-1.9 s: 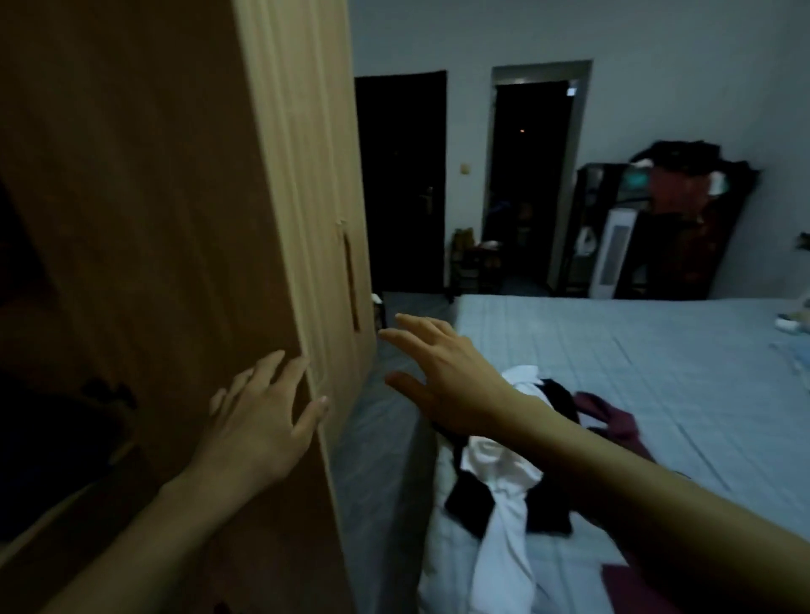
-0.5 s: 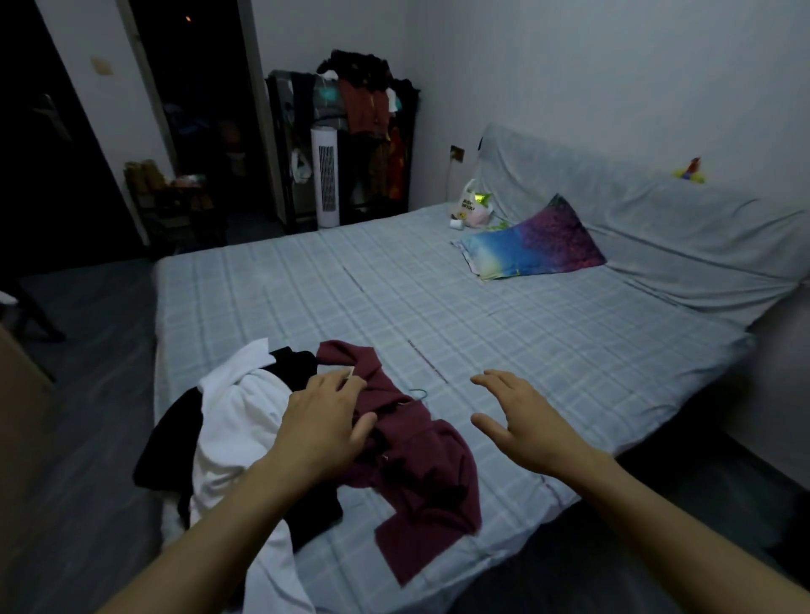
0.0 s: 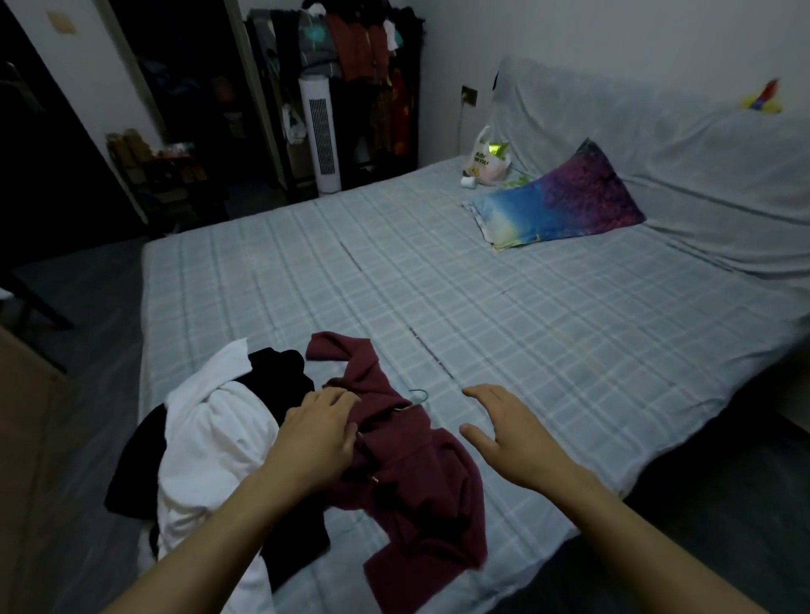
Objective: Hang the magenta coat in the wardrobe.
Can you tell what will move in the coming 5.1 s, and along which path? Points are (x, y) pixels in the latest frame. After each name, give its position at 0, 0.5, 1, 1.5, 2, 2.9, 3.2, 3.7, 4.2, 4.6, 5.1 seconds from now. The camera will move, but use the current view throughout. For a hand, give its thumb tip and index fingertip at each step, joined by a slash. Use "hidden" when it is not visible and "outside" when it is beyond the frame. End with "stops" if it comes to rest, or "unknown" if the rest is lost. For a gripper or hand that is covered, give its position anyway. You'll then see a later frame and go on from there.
magenta coat on teal hanger: (405, 471) (405, 471) (405, 471) (399, 466) (398, 444) (509, 300) (581, 272) (353, 566) hidden hidden hidden
left hand: (355, 421)/(359, 396) (366, 394)/(367, 373) (364, 390)/(371, 378) (372, 409)/(382, 391) (375, 386)/(380, 371) (460, 207)/(465, 180) (474, 172)/(479, 128) (10, 575)/outside unknown
right hand: (459, 425)/(463, 389) (445, 390)/(453, 360) (417, 407)/(426, 392) (408, 435)/(425, 420) (416, 402)/(421, 386) (560, 227)/(566, 194) (600, 162)/(608, 107) (358, 296)/(350, 247) unknown

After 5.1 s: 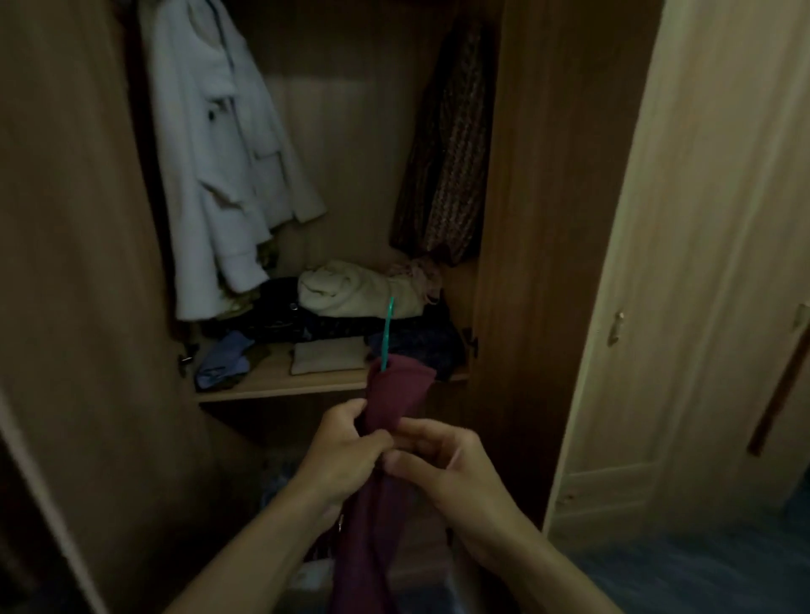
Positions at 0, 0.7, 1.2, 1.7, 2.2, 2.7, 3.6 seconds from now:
magenta coat on teal hanger: (377, 494) (316, 520) (296, 530) (342, 507) (347, 471) (352, 452) (221, 442)
left hand: (395, 441)/(402, 410) (240, 436)/(276, 419) (236, 443)/(290, 374) (289, 419)/(305, 386) (229, 360)/(244, 370) (267, 347)/(267, 306) (125, 353)/(133, 326)
right hand: (386, 460)/(386, 426) (370, 419)/(361, 372) (393, 395)/(377, 368) (436, 372)/(425, 349) (448, 364)/(433, 332) (437, 346)/(427, 317) (313, 360)/(308, 340)

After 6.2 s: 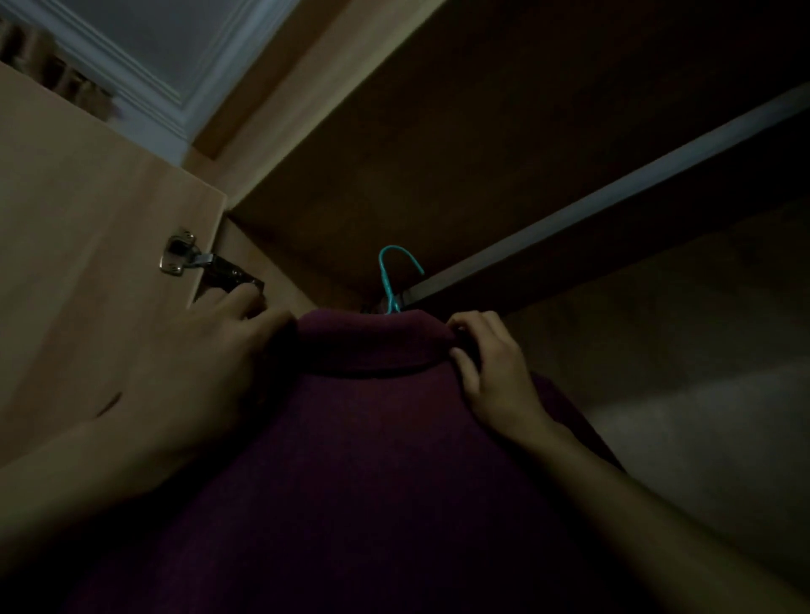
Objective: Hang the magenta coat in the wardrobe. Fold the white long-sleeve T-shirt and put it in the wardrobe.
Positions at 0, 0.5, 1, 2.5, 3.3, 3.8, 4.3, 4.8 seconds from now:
magenta coat on teal hanger: (367, 481) (390, 455) (406, 481) outside hidden hidden hidden hidden
left hand: (272, 361)/(289, 326) (367, 325)/(369, 307) (407, 420)/(374, 348) outside/(382, 574) unknown
right hand: (451, 348)/(444, 326) (468, 340)/(466, 321) (481, 406)/(492, 363) outside unknown

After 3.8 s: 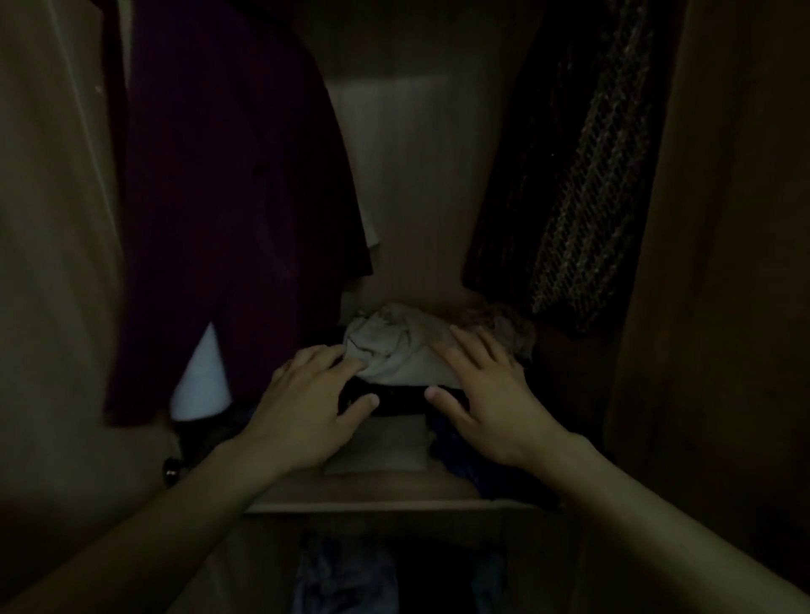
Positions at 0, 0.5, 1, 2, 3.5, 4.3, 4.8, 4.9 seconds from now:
left hand: (378, 397)/(371, 360) (478, 554)/(483, 487) outside unknown
right hand: (429, 388)/(432, 338) (542, 579)/(565, 490) unknown

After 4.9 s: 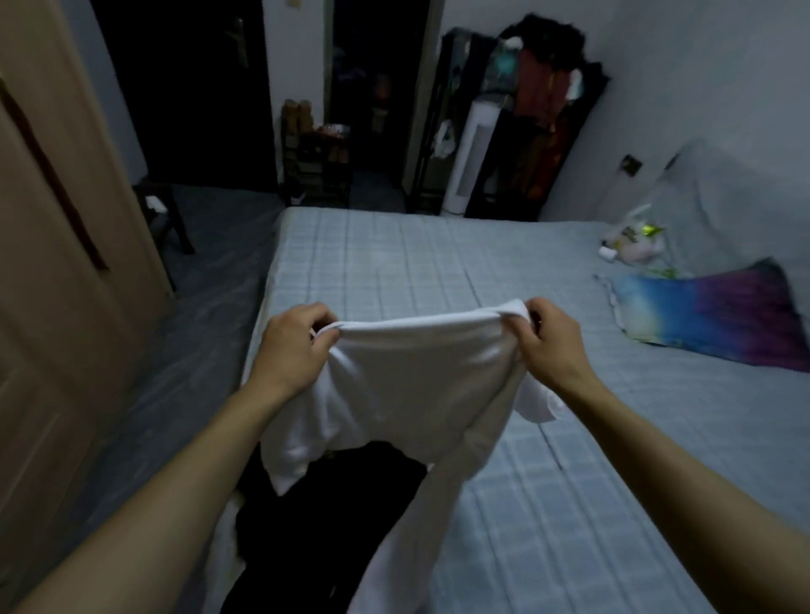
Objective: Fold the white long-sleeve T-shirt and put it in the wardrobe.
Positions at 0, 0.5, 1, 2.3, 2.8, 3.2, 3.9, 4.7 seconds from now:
white long-sleeve T-shirt: (411, 399) (469, 420) (571, 461) (568, 432) (570, 456) (610, 471) (609, 470) (584, 431)
left hand: (337, 330)/(336, 334) (410, 338)/(412, 341) (476, 392)/(484, 383) (597, 326)/(633, 323) (552, 394)/(592, 378) (630, 394)/(635, 361) (575, 384)/(579, 361) (559, 254)/(559, 245)
right hand: (512, 311)/(519, 325) (609, 322)/(614, 335) (644, 341)/(643, 340) (635, 379)/(636, 302) (638, 328)/(633, 310) (688, 334)/(693, 313) (740, 338)/(729, 317) (737, 324)/(715, 298)

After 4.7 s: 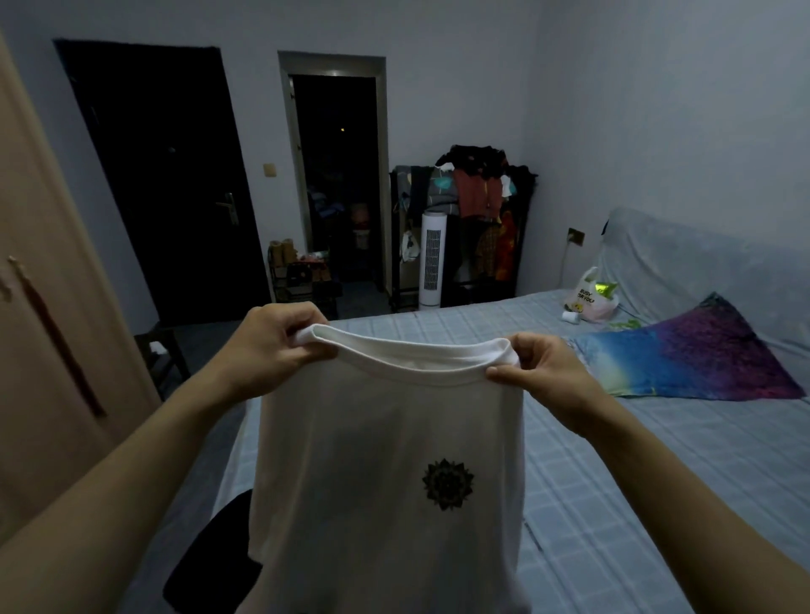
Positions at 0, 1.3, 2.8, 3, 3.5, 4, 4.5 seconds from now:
white long-sleeve T-shirt: (392, 481) (401, 498) (413, 468) (423, 448) (430, 413) (426, 417) (410, 421)
left hand: (336, 347)/(332, 341) (336, 366)/(323, 375) (415, 353)/(413, 341) (428, 315)/(427, 306) (452, 251)/(446, 241) (399, 251)/(394, 244) (421, 247)/(418, 240)
right hand: (489, 374)/(486, 355) (473, 370)/(483, 373) (463, 334)/(451, 320) (479, 321)/(469, 307) (450, 350)/(460, 319) (480, 315)/(473, 321) (459, 407)/(455, 379)

